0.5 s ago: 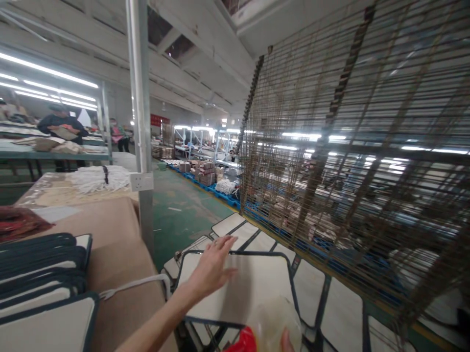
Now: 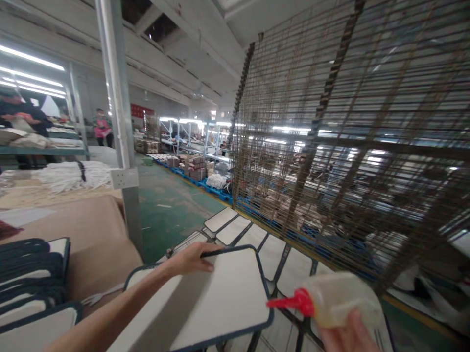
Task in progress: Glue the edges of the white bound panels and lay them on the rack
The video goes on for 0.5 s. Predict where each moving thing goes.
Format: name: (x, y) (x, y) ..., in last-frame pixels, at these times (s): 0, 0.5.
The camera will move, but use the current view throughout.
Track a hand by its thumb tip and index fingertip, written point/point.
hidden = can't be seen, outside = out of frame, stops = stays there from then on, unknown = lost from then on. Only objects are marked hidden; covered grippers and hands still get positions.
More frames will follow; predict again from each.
white panel with dark binding: (197, 305) (161, 341)
left hand: (213, 270)/(228, 253) (192, 298)/(210, 281)

